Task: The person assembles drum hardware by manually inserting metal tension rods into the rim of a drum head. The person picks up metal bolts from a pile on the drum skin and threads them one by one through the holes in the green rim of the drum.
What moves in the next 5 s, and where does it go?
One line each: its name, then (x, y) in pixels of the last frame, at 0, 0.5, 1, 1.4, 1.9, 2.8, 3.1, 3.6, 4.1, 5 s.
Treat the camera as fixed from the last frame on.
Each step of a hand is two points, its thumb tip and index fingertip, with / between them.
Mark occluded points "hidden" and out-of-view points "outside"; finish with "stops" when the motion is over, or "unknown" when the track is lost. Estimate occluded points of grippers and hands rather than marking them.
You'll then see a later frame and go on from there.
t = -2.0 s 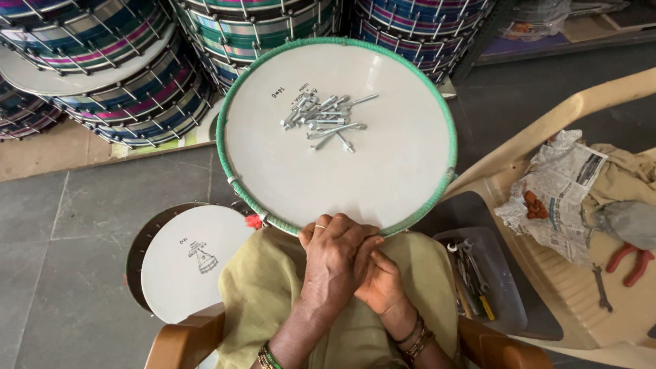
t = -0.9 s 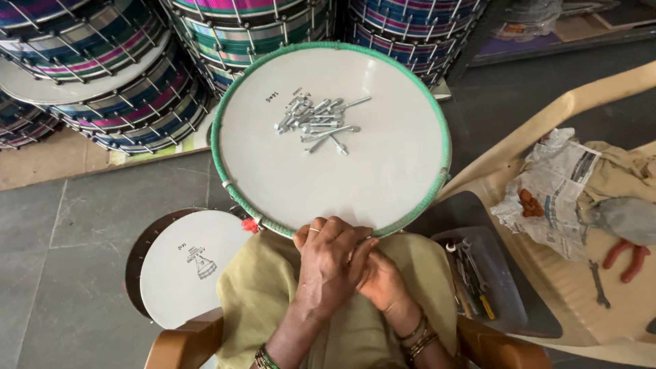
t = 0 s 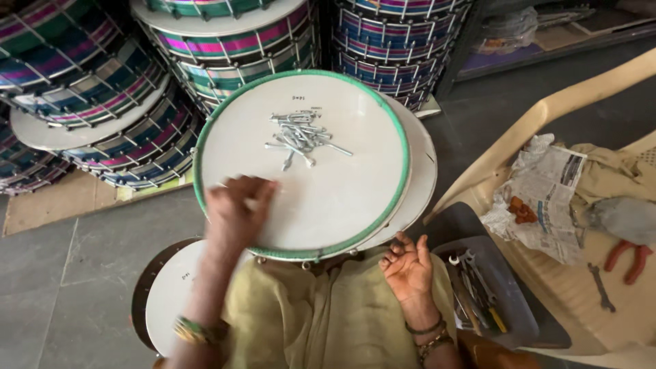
drum with green rim and white head: (301, 165) (302, 165) (298, 160) (292, 153) (286, 153) stops
left hand: (279, 186)/(275, 187) (389, 217)/(388, 195) (349, 239)/(353, 229) (338, 235)/(333, 223) (336, 235)/(331, 223) (339, 234)/(334, 219) (340, 230)/(337, 224) (340, 229)/(337, 219) stops
right hand: (423, 236)/(400, 236) (422, 235)/(398, 233) (419, 233)/(405, 233) (371, 175)/(366, 166) (353, 227)/(342, 214) (356, 223)/(339, 211) (352, 227)/(342, 213) (351, 220)/(341, 208) (310, 139)/(308, 132) (324, 151)/(326, 142)

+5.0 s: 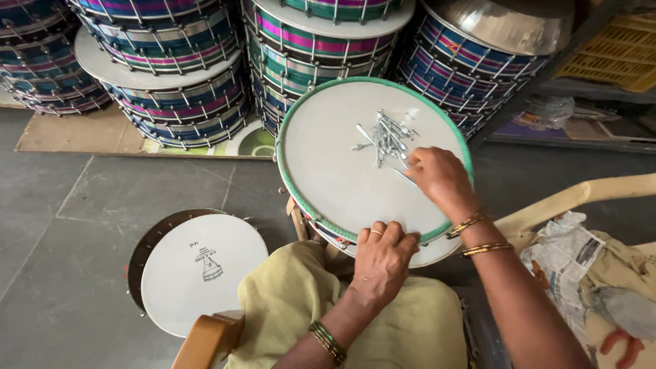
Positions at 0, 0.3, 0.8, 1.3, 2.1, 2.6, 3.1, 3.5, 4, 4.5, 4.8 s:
silver metal tension bolt: hidden (385, 173) (444, 195) (450, 239) (440, 245) (438, 243) stops
left hand: (415, 250)/(417, 236) (414, 250)/(413, 244) (418, 250)/(418, 236) (405, 250)/(421, 234) (409, 251)/(423, 236) (411, 250)/(422, 234) (434, 252)/(421, 242) (441, 242)/(434, 236) stops
right hand: (406, 172)/(409, 164) (391, 180)/(394, 181) (443, 190)/(440, 191) (458, 239)/(452, 235) (452, 248)/(448, 239) (448, 248)/(445, 238) (436, 247)/(435, 244) (438, 245)/(438, 240) (438, 245)/(440, 242) stops

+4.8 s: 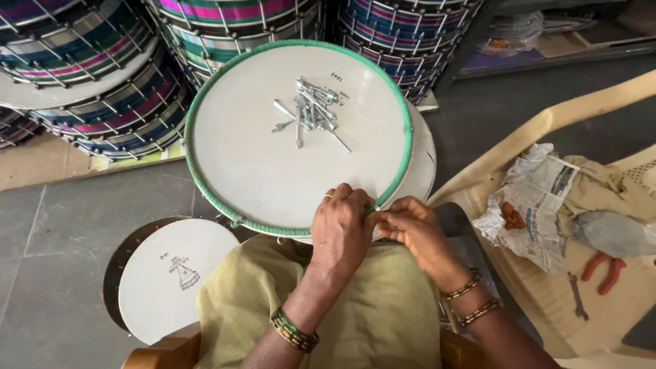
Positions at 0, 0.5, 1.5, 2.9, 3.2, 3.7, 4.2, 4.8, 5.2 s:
right hand: (390, 215)/(389, 212) (379, 223)/(376, 221) (389, 215)/(389, 190) (382, 210)/(379, 197) (404, 206)/(396, 193) (471, 183)/(472, 168) (446, 186)/(445, 173) (540, 218)/(544, 214) (467, 242)/(468, 231)

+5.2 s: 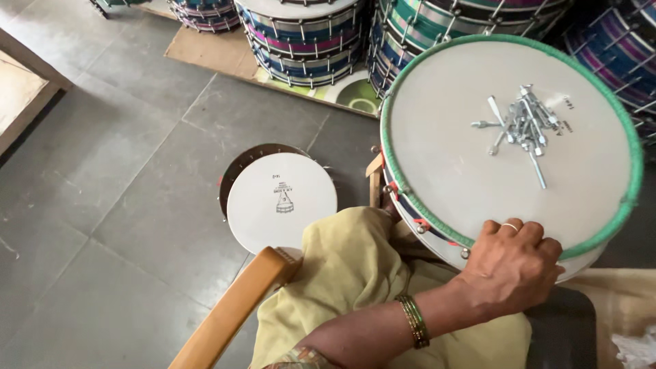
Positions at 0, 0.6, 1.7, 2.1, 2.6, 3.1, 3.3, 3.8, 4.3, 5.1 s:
drum with green rim and white head: (510, 149) (468, 145) (517, 147) (520, 137) (493, 128) (491, 128) (496, 128) (503, 128) stops
silver metal tension bolt: hidden (507, 250) (527, 249) (538, 242) (537, 236) (538, 235) (539, 237) (523, 236) (523, 234) (516, 241)
crumpled newspaper with orange pieces: (636, 351) (636, 351) outside outside stops
left hand: (554, 273)/(545, 256) (513, 259)/(497, 248) (533, 257)/(520, 245) (544, 252)/(530, 241) (539, 248)/(523, 235) (541, 245)/(526, 230) (542, 248)/(526, 232) stops
right hand: (602, 354)/(611, 343) outside outside outside outside (526, 255)/(520, 248) (504, 255)/(498, 248) (496, 249)/(493, 235) (501, 248)/(490, 231) (494, 249)/(478, 235)

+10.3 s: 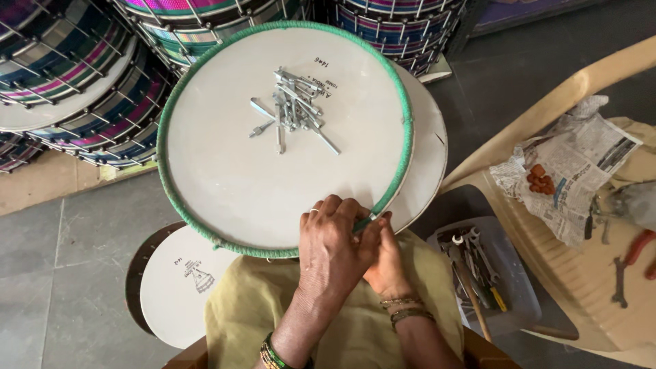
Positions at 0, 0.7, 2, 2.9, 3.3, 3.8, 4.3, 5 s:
right hand: (384, 219)/(357, 218) (381, 219)/(357, 219) (375, 223)/(360, 229) (392, 218)/(408, 209) (381, 235)/(372, 228) (381, 226)/(366, 228) (384, 219)/(365, 221) (382, 220)/(369, 226)

